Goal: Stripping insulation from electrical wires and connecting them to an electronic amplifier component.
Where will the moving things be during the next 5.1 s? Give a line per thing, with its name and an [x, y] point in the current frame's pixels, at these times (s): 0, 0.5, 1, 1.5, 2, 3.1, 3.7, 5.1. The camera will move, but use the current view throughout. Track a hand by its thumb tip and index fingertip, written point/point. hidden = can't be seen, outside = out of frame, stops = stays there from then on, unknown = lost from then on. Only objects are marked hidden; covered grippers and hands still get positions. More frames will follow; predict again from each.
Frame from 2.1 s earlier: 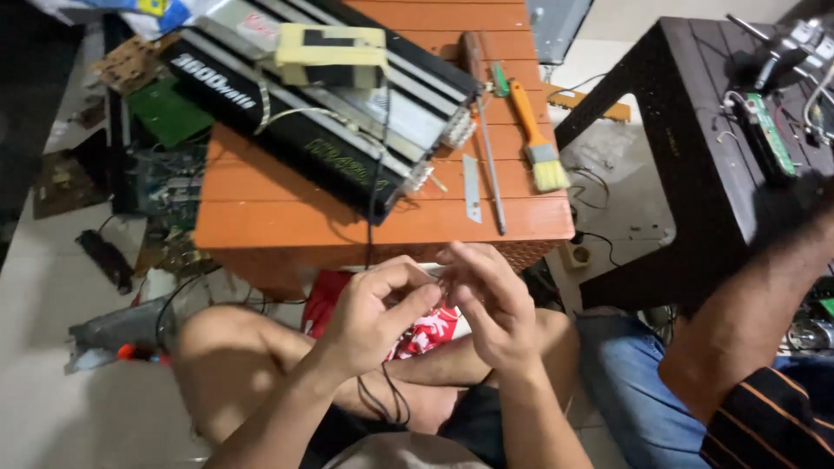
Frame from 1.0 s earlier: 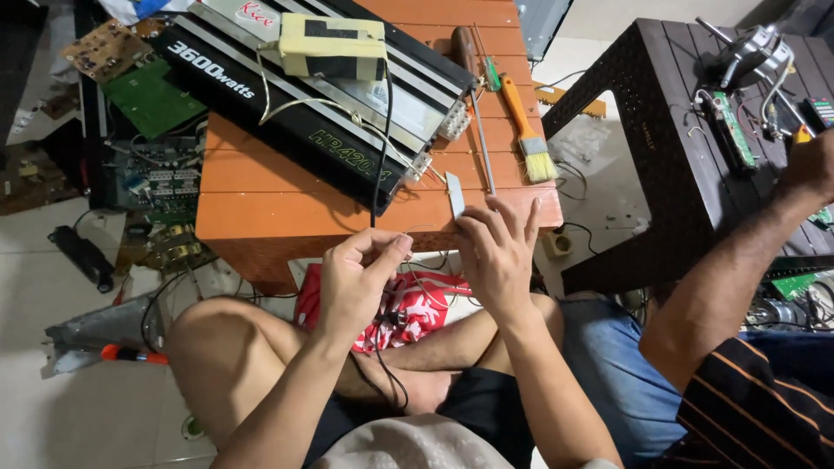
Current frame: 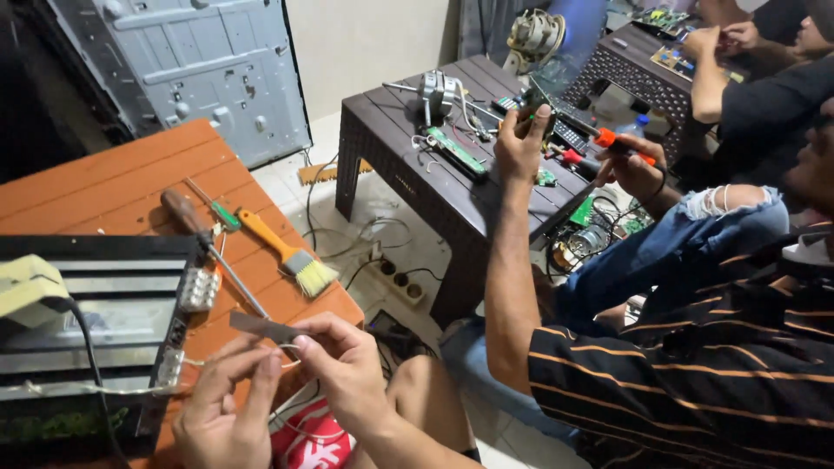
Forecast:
flat metal cutter blade: [271, 330] [256, 324] [254, 330] [272, 354] [337, 334] [277, 400] [239, 422] [234, 424]
thin white wire: [287, 348] [273, 349] [255, 351] [287, 355] [294, 431] [245, 406] stops
left hand: [276, 369]/[270, 361] [230, 317]/[228, 314] [264, 356]/[258, 357] [274, 375]/[278, 372] [285, 442]/[287, 432] [232, 420]/[233, 430] [239, 419]/[243, 428] [241, 423]/[243, 429]
right hand: [302, 344]/[292, 334] [293, 336]/[290, 329] [262, 335]/[264, 337] [299, 297]/[259, 310] [342, 291]/[335, 297] [282, 399]/[280, 395] [266, 412]/[249, 413] [274, 422]/[259, 409]

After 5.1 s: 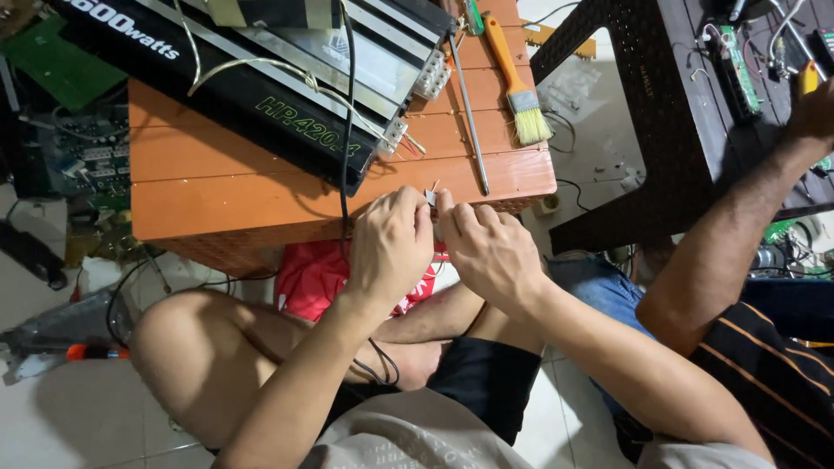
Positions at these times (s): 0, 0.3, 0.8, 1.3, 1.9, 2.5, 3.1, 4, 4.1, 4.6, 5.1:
flat metal cutter blade: [434, 199] [433, 200] [449, 196] [445, 199] [440, 203] [440, 203] [488, 185] [481, 159] [481, 159] [481, 159] [478, 148]
thin white wire: [431, 190] [433, 190] [440, 193] [437, 198] [443, 197] [441, 195] [440, 204] [465, 230] [469, 235] [447, 216] [445, 202]
left hand: [424, 204]/[423, 210] [424, 207]/[420, 212] [424, 207]/[421, 213] [424, 209]/[422, 214] [431, 210]/[434, 211] [433, 215]/[430, 213] [434, 211]/[431, 211] [459, 233]/[463, 230] [470, 246]/[469, 238] [445, 233]/[444, 228] [443, 220]/[441, 213]
right hand: [457, 221]/[449, 202] [460, 221]/[444, 186] [458, 218]/[442, 193] [461, 228]/[448, 204] [471, 232]/[449, 192] [468, 224]/[449, 186] [486, 202]/[474, 170] [471, 226]/[468, 219] [475, 232]/[471, 234] [506, 150]/[512, 136] [482, 165]/[494, 161]

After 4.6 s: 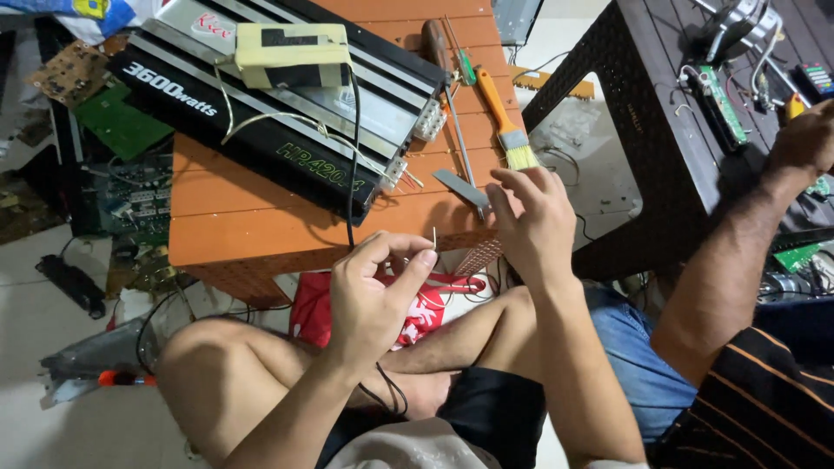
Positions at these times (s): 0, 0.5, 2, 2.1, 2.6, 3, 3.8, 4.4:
flat metal cutter blade: [463, 190] [465, 185] [441, 233] [441, 231] [494, 207] [452, 237] [439, 233] [466, 256]
thin white wire: [434, 241] [432, 229] [442, 250] [442, 250] [441, 226] [445, 235] [440, 222] [445, 241]
left hand: [433, 256]/[432, 252] [430, 244]/[429, 239] [430, 239]/[439, 246] [435, 237]/[443, 243] [434, 234]/[443, 232] [435, 233]/[439, 233] [425, 238]/[435, 246] [434, 238]/[444, 242]
right hand: [488, 185]/[492, 173] [473, 199]/[484, 196] [457, 249]/[455, 237] [456, 243]/[456, 239] [489, 229]/[496, 228] [457, 250]/[457, 240] [461, 248]/[453, 229] [482, 254]/[470, 242]

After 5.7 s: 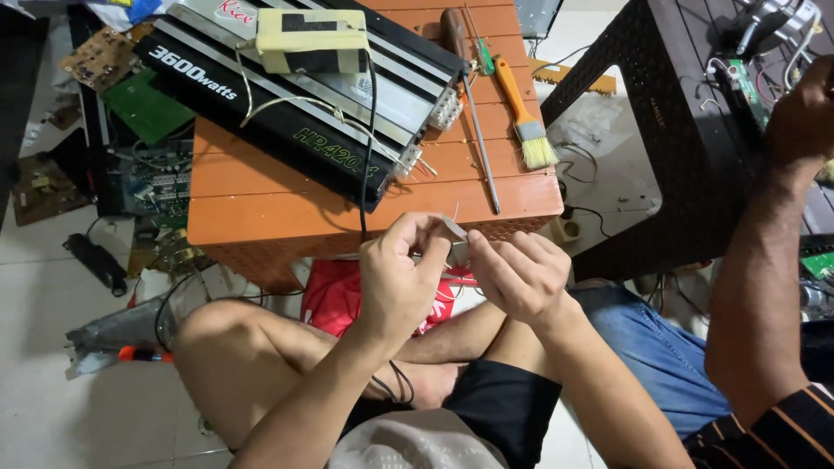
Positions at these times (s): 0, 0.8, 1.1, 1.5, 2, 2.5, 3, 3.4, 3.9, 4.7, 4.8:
flat metal cutter blade: [459, 232] [540, 203] [514, 158] [447, 232] [455, 216] [497, 157] [502, 168] stops
thin white wire: [453, 218] [456, 226] [457, 224] [454, 226] [453, 232] [456, 226] [449, 233] [436, 249] [442, 258] [425, 258] [425, 257]
left hand: [444, 229]/[453, 232] [445, 238]/[457, 245] [449, 235]/[460, 246] [437, 243]/[451, 254] [443, 235]/[455, 242] [451, 237]/[463, 250] [447, 244]/[454, 247] [436, 267]/[436, 278] [443, 281]/[446, 282] [405, 262]/[415, 269] [407, 270]/[418, 277]
right hand: [482, 246]/[472, 236] [549, 205]/[539, 202] [516, 181]/[520, 177] [473, 247]/[462, 236] [478, 232]/[472, 225] [492, 166]/[508, 148] [505, 206]/[494, 175] [459, 267]/[446, 269] [460, 279]/[454, 270] [530, 218]/[536, 219] [509, 252]/[504, 252]

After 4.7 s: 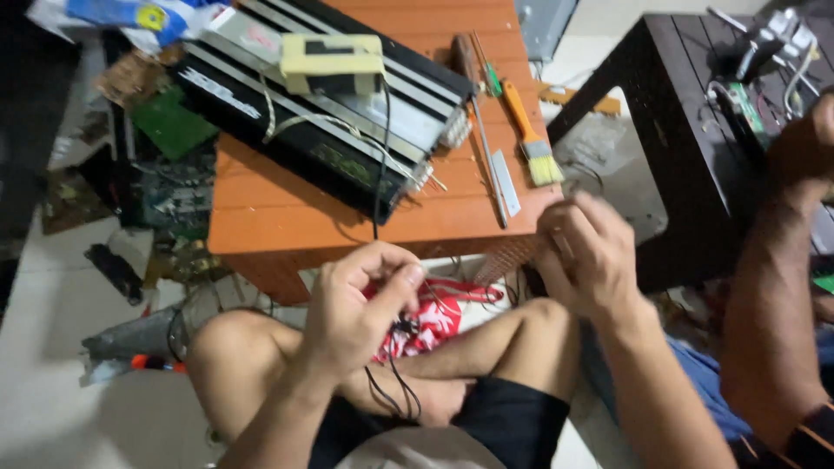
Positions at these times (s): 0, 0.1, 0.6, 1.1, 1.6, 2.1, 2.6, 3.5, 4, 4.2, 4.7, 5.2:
thin white wire: [437, 270] [437, 268] [430, 295] [438, 243] [446, 183] [455, 114] [437, 45] [433, 57] stops
left hand: [418, 274]/[427, 280] [420, 280]/[431, 287] [361, 318]/[367, 318] [347, 343]/[348, 338] [485, 255]/[488, 251] [444, 120]/[445, 118] [430, 37]/[433, 38] [427, 52]/[426, 53] [426, 52]/[426, 54] [429, 54]/[428, 52] [428, 55]/[427, 55] [427, 47]/[427, 50]
right hand: [536, 233]/[542, 234] [516, 266]/[512, 266] [508, 285]/[506, 278] [337, 323]/[311, 267] [518, 262]/[502, 234] [460, 114]/[459, 111] [443, 35]/[449, 35] [441, 51]/[444, 57] [442, 50]/[447, 56] stops

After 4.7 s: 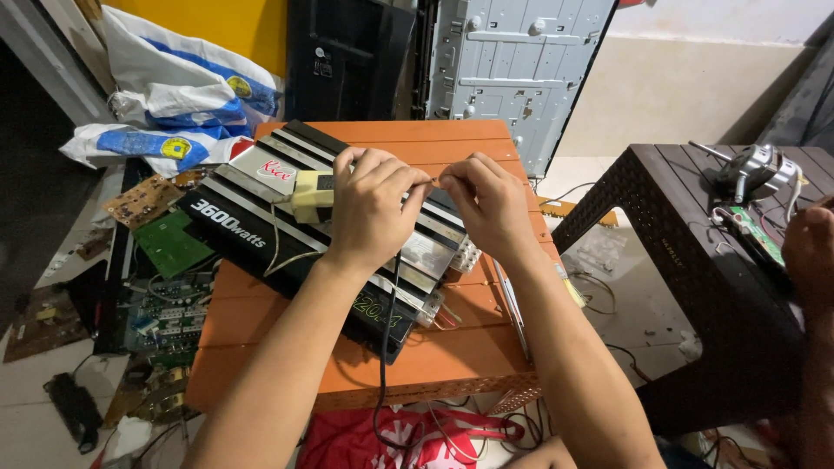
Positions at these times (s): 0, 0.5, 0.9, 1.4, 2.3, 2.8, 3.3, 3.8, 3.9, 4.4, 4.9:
left hand: [429, 180]/[428, 180] [427, 174]/[428, 175] [427, 183]/[428, 181] [418, 187]/[427, 181] [422, 183]/[426, 178] [421, 174]/[414, 175] [427, 176]/[420, 177] [420, 176]/[418, 178] stops
right hand: [444, 175]/[448, 182] [447, 172]/[445, 179] [447, 171]/[446, 177] [443, 174]/[444, 176] [448, 172]/[449, 171] [451, 172]/[435, 162] [451, 166]/[443, 166] [447, 166]/[443, 161] [454, 162]/[452, 149] [442, 171]/[447, 161] [437, 172]/[445, 162]

